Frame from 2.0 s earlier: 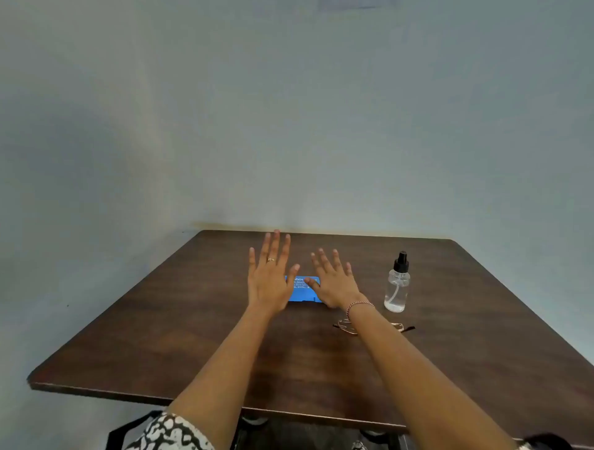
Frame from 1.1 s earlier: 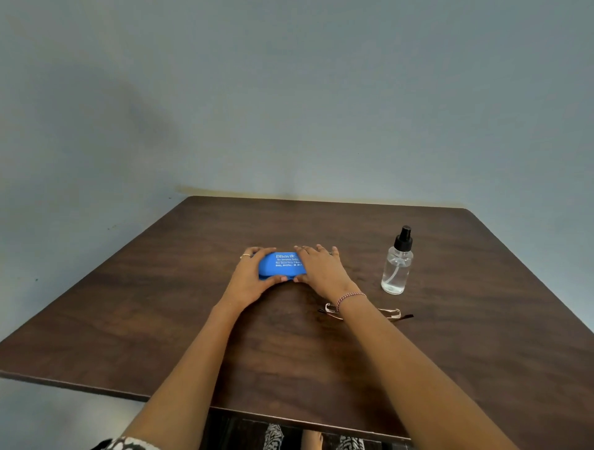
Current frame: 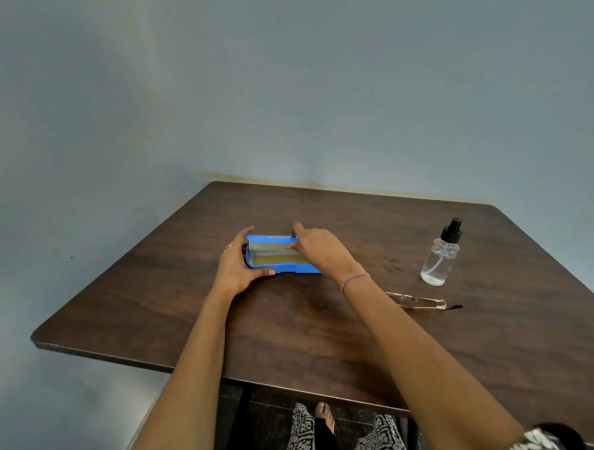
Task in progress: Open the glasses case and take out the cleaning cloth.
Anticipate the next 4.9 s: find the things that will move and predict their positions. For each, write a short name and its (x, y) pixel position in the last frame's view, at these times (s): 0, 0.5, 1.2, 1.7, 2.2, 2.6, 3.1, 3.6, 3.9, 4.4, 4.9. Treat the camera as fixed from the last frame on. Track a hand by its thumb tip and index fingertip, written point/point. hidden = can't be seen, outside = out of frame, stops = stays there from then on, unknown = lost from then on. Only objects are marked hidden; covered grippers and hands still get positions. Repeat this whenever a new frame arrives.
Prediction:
yellow cleaning cloth: (282, 260) (282, 260) (282, 260) (282, 260) (288, 251) (289, 247) (297, 242) (317, 269) (311, 275) (311, 262) (313, 282)
left hand: (276, 273)/(253, 228) (274, 267)/(245, 225) (271, 257)/(249, 231) (250, 250)/(251, 250) (252, 249)/(251, 244) (260, 243)/(256, 243) (266, 235)/(263, 242) (305, 268)/(296, 260) (308, 268)/(312, 263) (290, 252)/(309, 252) (304, 288)/(304, 284)
right hand: (287, 242)/(298, 232) (286, 219)/(296, 224) (312, 241)/(320, 239) (328, 249)/(326, 244) (323, 245)/(324, 237) (314, 237)/(317, 238) (330, 228)/(332, 226) (327, 241)/(330, 227) (303, 252)/(307, 238) (333, 253)/(346, 251) (328, 265)/(328, 261)

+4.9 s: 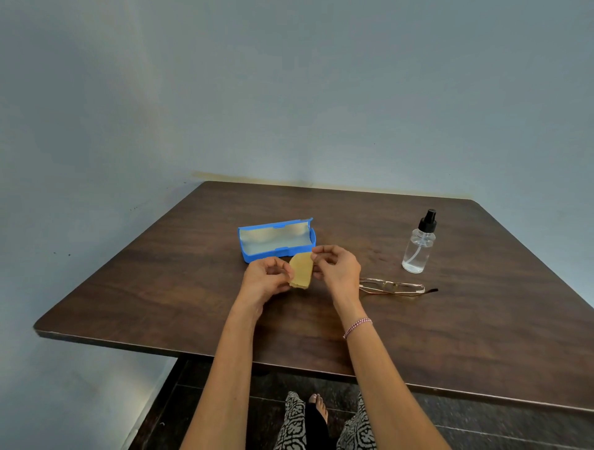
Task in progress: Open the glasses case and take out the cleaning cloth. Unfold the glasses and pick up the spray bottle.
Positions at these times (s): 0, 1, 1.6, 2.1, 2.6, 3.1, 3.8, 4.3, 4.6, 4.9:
wire-framed eyeglasses: (392, 287) (392, 287) (392, 287) (395, 287) (389, 286) (390, 284) (395, 273) (392, 270) (389, 266) (387, 265)
left hand: (293, 277)/(293, 272) (291, 286)/(287, 266) (348, 264)/(347, 253) (367, 270)/(360, 261) (361, 277)/(357, 272) (361, 272)/(352, 268) (360, 263)/(358, 263) (363, 268)/(366, 262) (358, 264)/(363, 258) (356, 262)/(361, 257)
right hand: (315, 255)/(315, 251) (300, 279)/(304, 257) (366, 252)/(363, 244) (419, 275)/(420, 271) (413, 294)/(422, 281) (417, 294)/(421, 279) (422, 270)/(422, 266) (417, 267)/(416, 266) (410, 270)/(417, 260) (414, 269)/(415, 266)

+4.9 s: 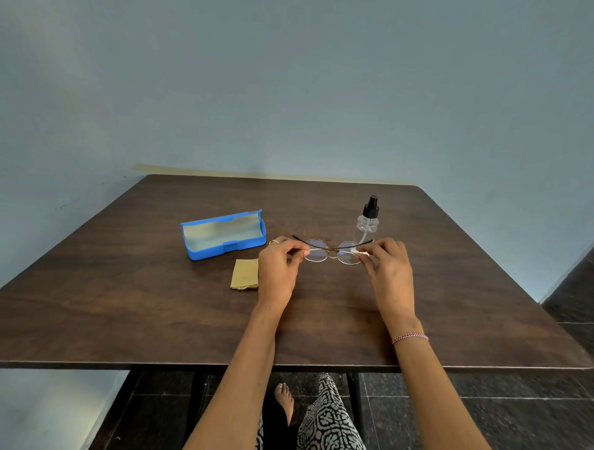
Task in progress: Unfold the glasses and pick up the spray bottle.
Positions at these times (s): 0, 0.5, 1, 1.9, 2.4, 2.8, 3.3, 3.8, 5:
wire-framed eyeglasses: (332, 252) (330, 256) (327, 261) (328, 261) (328, 262) (327, 261) (329, 257) (324, 253) (317, 230)
left hand: (304, 252)/(309, 246) (301, 246)/(302, 246) (297, 248)/(296, 252) (297, 249)/(296, 251) (298, 249)/(298, 250) (298, 249)/(297, 251) (297, 250)/(297, 254) (290, 239)/(288, 239) (313, 248)/(310, 243)
right hand: (359, 255)/(360, 251) (356, 255)/(356, 254) (353, 256)/(355, 256) (354, 253)/(356, 252) (353, 254)/(353, 250) (348, 248)/(347, 246) (360, 231)/(360, 224) (361, 244)/(359, 238) (313, 234)/(313, 230)

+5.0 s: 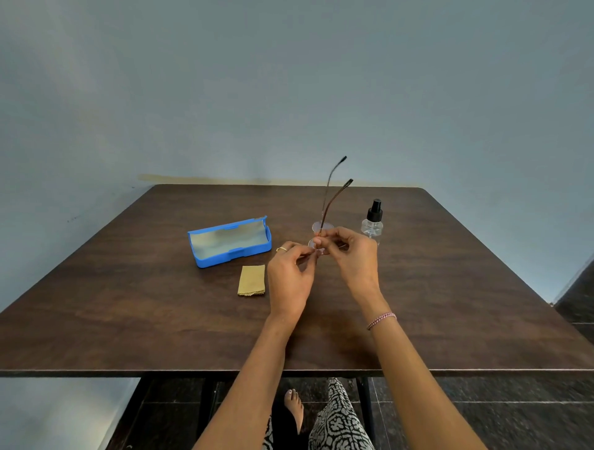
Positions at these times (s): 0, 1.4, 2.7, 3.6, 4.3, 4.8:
wire-framed eyeglasses: (321, 236) (327, 278) (324, 278) (324, 278) (327, 279) (339, 245)
clear spray bottle with black nozzle: (372, 228) (372, 228) (378, 217) (389, 219) (388, 225) (399, 224)
left hand: (318, 253)/(315, 249) (299, 277)/(295, 277) (388, 214)/(370, 188) (328, 210)/(321, 209) (296, 267)/(288, 262) (318, 214)/(319, 215)
right hand: (318, 240)/(317, 235) (355, 277)/(357, 273) (382, 210)/(391, 178) (378, 206)/(391, 180) (375, 214)/(388, 187) (384, 213)/(404, 187)

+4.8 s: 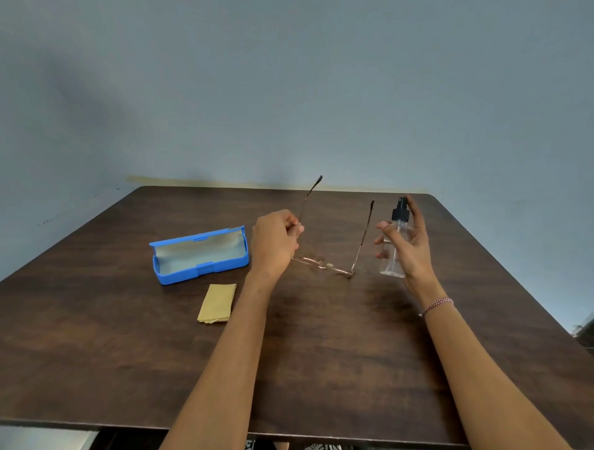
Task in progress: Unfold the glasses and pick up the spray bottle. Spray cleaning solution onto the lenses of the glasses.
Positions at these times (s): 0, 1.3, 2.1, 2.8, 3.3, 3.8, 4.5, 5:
wire-framed eyeglasses: (322, 264) (344, 238) (333, 218) (337, 221) (334, 220) (330, 216) (336, 230) (330, 229)
clear spray bottle with black nozzle: (396, 239) (394, 237) (352, 242) (357, 247) (368, 243) (380, 242) (405, 234) (388, 239)
left hand: (300, 225)/(301, 226) (330, 243)/(325, 229) (326, 234)/(313, 206) (330, 236)/(317, 207) (328, 233)/(316, 206) (323, 230)/(310, 205) (325, 236)/(316, 216) (321, 238)/(312, 217)
right hand: (379, 226)/(405, 196) (375, 227)/(405, 189) (339, 246)/(335, 211) (341, 245)/(343, 211) (353, 241)/(357, 206) (367, 240)/(371, 206) (393, 225)/(409, 195) (368, 229)/(395, 198)

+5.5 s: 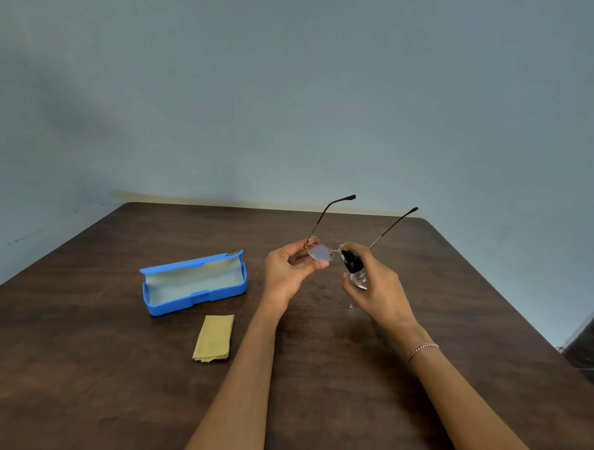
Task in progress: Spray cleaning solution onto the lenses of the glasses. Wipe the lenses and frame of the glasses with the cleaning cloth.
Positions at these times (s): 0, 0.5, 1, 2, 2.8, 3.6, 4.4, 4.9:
yellow cleaning cloth: (214, 338) (214, 338) (214, 338) (214, 338) (300, 278) (308, 251) (315, 252) hidden
wire-framed eyeglasses: (335, 253) (340, 263) (331, 253) (222, 233) (291, 241) (322, 247) (306, 240) (322, 239)
clear spray bottle with black nozzle: (359, 277) (413, 266) (394, 271) stops
left hand: (326, 264)/(315, 240) (326, 267)/(319, 247) (321, 265)/(311, 243) (206, 255)/(193, 226) (278, 256)/(268, 233) (313, 266)/(302, 233) (300, 253)/(287, 226) (302, 246)/(300, 232)
right hand: (345, 276)/(342, 246) (397, 255)/(411, 229) (374, 267)/(407, 231) (211, 331)/(212, 312) (296, 268)/(288, 260) (316, 257)/(309, 242) (319, 254)/(315, 236) (316, 249)/(314, 242)

